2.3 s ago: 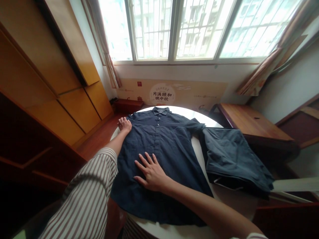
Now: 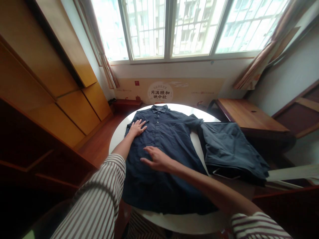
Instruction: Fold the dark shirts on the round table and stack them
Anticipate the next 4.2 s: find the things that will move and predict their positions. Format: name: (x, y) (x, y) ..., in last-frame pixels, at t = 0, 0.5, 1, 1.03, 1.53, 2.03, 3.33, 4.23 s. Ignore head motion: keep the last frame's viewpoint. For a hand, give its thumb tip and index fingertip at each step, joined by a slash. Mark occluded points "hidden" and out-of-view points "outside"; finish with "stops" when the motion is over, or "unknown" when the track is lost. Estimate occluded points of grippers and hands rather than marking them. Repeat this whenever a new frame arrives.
navy short-sleeved button-up shirt: (160, 146) (161, 152) stops
right hand: (143, 159)/(144, 149) (193, 109)/(195, 108) (186, 109)/(186, 107) (182, 112)/(181, 108) (173, 122)/(177, 118) (183, 179)/(177, 172) (222, 200)/(215, 186) (209, 204)/(194, 195)

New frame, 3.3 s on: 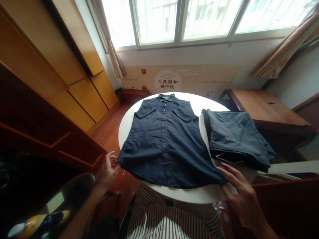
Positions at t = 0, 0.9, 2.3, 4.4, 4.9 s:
navy short-sleeved button-up shirt: (165, 138) (165, 139) (165, 138) (166, 152) (163, 144)
left hand: (121, 161)/(115, 153) (120, 168)/(127, 164) (136, 107)/(136, 108) (127, 123)/(127, 124) (140, 109)/(138, 110)
right hand: (222, 180)/(217, 168) (209, 182)/(195, 173) (192, 104)/(191, 104) unknown

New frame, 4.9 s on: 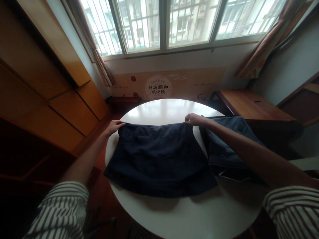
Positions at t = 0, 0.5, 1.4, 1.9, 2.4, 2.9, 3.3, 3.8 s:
navy short-sleeved button-up shirt: (159, 157) (156, 146) (157, 145) (155, 145) (156, 146) stops
left hand: (129, 123)/(127, 123) (127, 163)/(134, 158) (137, 149)/(142, 145) (131, 129)/(131, 124) (130, 129)/(130, 124) unknown

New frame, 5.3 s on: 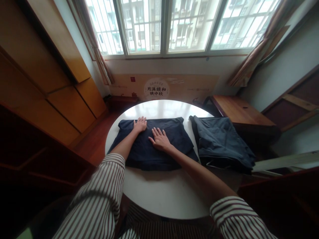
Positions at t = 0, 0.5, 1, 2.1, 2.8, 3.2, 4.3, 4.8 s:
navy short-sleeved button-up shirt: (152, 143) (153, 144) (154, 144) (154, 144) (153, 144) (154, 144) (165, 144) (170, 140)
right hand: (149, 138)/(152, 130) (174, 116)/(172, 119) (178, 117)/(183, 117) (181, 118)/(184, 116) (162, 127)/(163, 122) (174, 123)/(181, 120) (164, 128)/(160, 127) (176, 126)/(177, 122)

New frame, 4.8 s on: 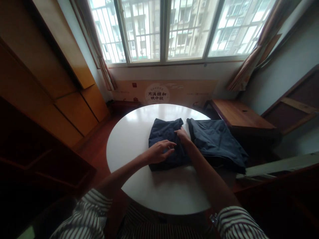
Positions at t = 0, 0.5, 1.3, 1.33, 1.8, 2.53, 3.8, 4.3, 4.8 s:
navy short-sleeved button-up shirt: (167, 141) (171, 140) (168, 143) (168, 143) (165, 148) (162, 153) (164, 150) (164, 150) (165, 153)
left hand: (173, 152)/(177, 144) (176, 173)/(177, 156) (160, 141)/(156, 136) (159, 141)/(155, 136) (154, 158)/(147, 142) (157, 123)/(155, 125) (180, 178)/(175, 172) (179, 177)/(178, 179) (156, 174)/(156, 173)

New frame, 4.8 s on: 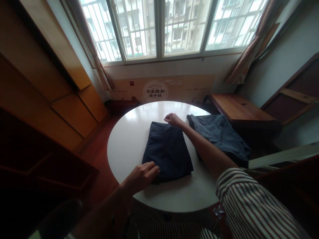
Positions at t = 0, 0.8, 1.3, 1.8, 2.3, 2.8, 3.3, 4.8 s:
left hand: (159, 173)/(159, 172) (140, 177)/(140, 183) (143, 160)/(144, 164) (151, 171)/(160, 168) (175, 170)/(184, 164) (184, 173)/(182, 172) (160, 142)/(160, 136) unknown
right hand: (166, 120)/(165, 121) (150, 123)/(152, 123) (148, 128)/(146, 125) (165, 128)/(167, 124) (163, 128)/(166, 124) (164, 130)/(166, 124) (166, 150)/(168, 140) (146, 200)/(137, 185)

